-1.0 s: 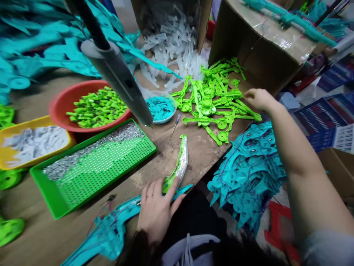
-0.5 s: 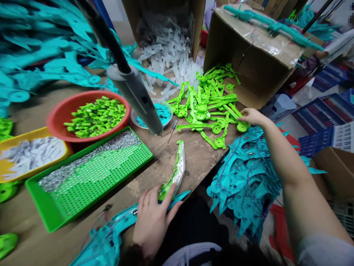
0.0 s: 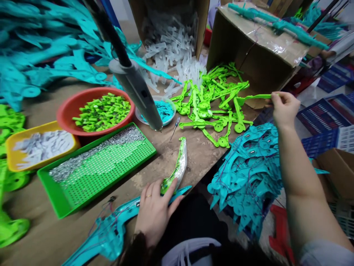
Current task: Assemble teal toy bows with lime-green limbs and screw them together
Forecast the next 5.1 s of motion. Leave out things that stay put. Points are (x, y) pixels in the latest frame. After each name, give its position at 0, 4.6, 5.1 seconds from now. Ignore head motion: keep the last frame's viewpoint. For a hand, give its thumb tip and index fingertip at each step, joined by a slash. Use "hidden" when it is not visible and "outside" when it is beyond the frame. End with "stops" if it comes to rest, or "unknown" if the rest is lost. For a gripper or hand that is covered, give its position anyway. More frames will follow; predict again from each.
lime-green limb cover: (256, 97) (203, 169) (182, 196)
teal toy bow with wires: (113, 225) (111, 232) (111, 232)
left hand: (179, 193)/(176, 179) (199, 226)/(194, 200) (185, 220)/(188, 207)
right hand: (271, 95)/(270, 95) (201, 167)/(200, 162) (192, 213)/(189, 187)

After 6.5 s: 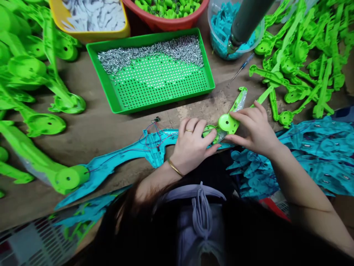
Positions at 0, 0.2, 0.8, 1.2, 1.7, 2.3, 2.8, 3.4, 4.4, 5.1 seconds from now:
lime-green limb cover: (248, 111) (254, 110) (234, 115) (229, 116) (229, 117) (231, 116) (230, 116) (229, 112) (242, 115) (248, 115)
teal toy bow with wires: (155, 146) (155, 146) (156, 147) (154, 147) (155, 146) (153, 148) (152, 147) (150, 149) (149, 147) (145, 139)
left hand: (218, 143)/(215, 131) (217, 144)/(214, 131) (212, 149)/(203, 130) (211, 150)/(200, 135) (214, 150)/(203, 128) (218, 151)/(220, 134) (215, 147)/(220, 135) (215, 148)/(218, 135) (234, 133)/(227, 124) (229, 136)/(223, 136)
right hand: (226, 139)/(227, 115) (233, 134)/(235, 111) (220, 148)/(217, 124) (213, 149)/(210, 125) (213, 149)/(210, 125) (222, 140)/(221, 108) (236, 102)/(244, 83) (241, 95)/(241, 83) (261, 94)/(267, 80) (232, 130)/(234, 117)

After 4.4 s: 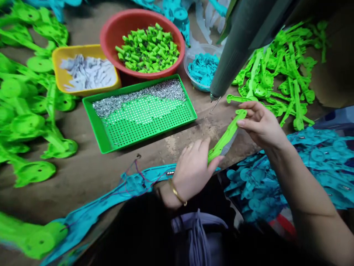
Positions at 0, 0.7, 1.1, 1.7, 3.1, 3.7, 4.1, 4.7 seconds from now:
lime-green limb cover: (224, 140) (226, 139) (229, 144) (224, 145) (226, 148) (230, 141) (238, 141) (216, 154)
teal toy bow with wires: (136, 185) (132, 178) (132, 179) (132, 177) (135, 178) (133, 178) (139, 176) (144, 181)
left hand: (219, 159)/(213, 149) (216, 161)/(211, 161) (212, 167)/(205, 164) (210, 167)/(205, 165) (213, 168)/(207, 167) (204, 170)/(200, 160) (208, 170)/(203, 163) (207, 175)/(205, 168)
right hand: (236, 123)/(240, 108) (216, 158)/(216, 144) (211, 164)/(213, 153) (219, 152)/(218, 140) (232, 132)/(228, 131) (220, 155)/(219, 146) (205, 179)/(210, 159) (229, 161)/(232, 149)

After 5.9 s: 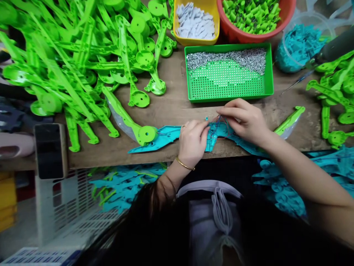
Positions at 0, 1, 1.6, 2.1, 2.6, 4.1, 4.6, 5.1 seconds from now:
left hand: (209, 127)/(210, 124) (217, 133)/(218, 133) (221, 144)/(222, 134) (221, 131)/(217, 132) (219, 134)/(219, 131) (221, 131)/(221, 129) (220, 131)/(225, 127) (219, 132)/(223, 127)
right hand: (225, 116)/(216, 115) (221, 127)/(216, 128) (219, 127)/(220, 124) (226, 129)/(226, 129) (222, 129)/(224, 130) (230, 132)/(227, 130) (230, 130)/(228, 130) (230, 127)/(230, 129)

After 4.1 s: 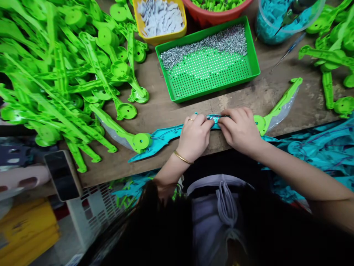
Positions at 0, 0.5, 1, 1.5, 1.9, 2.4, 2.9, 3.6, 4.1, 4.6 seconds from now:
left hand: (212, 125)/(213, 122) (211, 126)/(216, 120) (210, 127)/(215, 121) (209, 126)/(215, 121) (216, 121)/(215, 121) (216, 122)/(215, 124) (216, 124)/(216, 124) (221, 129)/(224, 122) (221, 129)/(224, 121) (210, 130)/(208, 126)
right hand: (221, 125)/(218, 123) (221, 122)/(220, 123) (221, 118)/(222, 121) (221, 118)/(222, 121) (220, 119)/(220, 121) (220, 118)/(221, 121) (221, 120)/(221, 120) (235, 131)/(230, 128) (236, 140)/(236, 129) (232, 124)/(227, 119)

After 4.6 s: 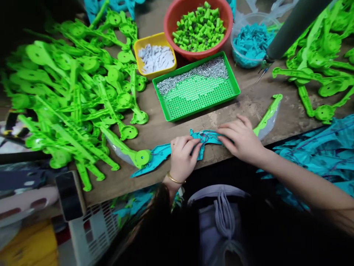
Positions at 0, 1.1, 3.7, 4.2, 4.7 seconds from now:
left hand: (201, 144)/(200, 141) (205, 139)/(206, 138) (210, 145)/(208, 140) (218, 146)/(209, 142) (212, 155)/(206, 141)
right hand: (219, 138)/(216, 134) (211, 135)/(208, 133) unknown

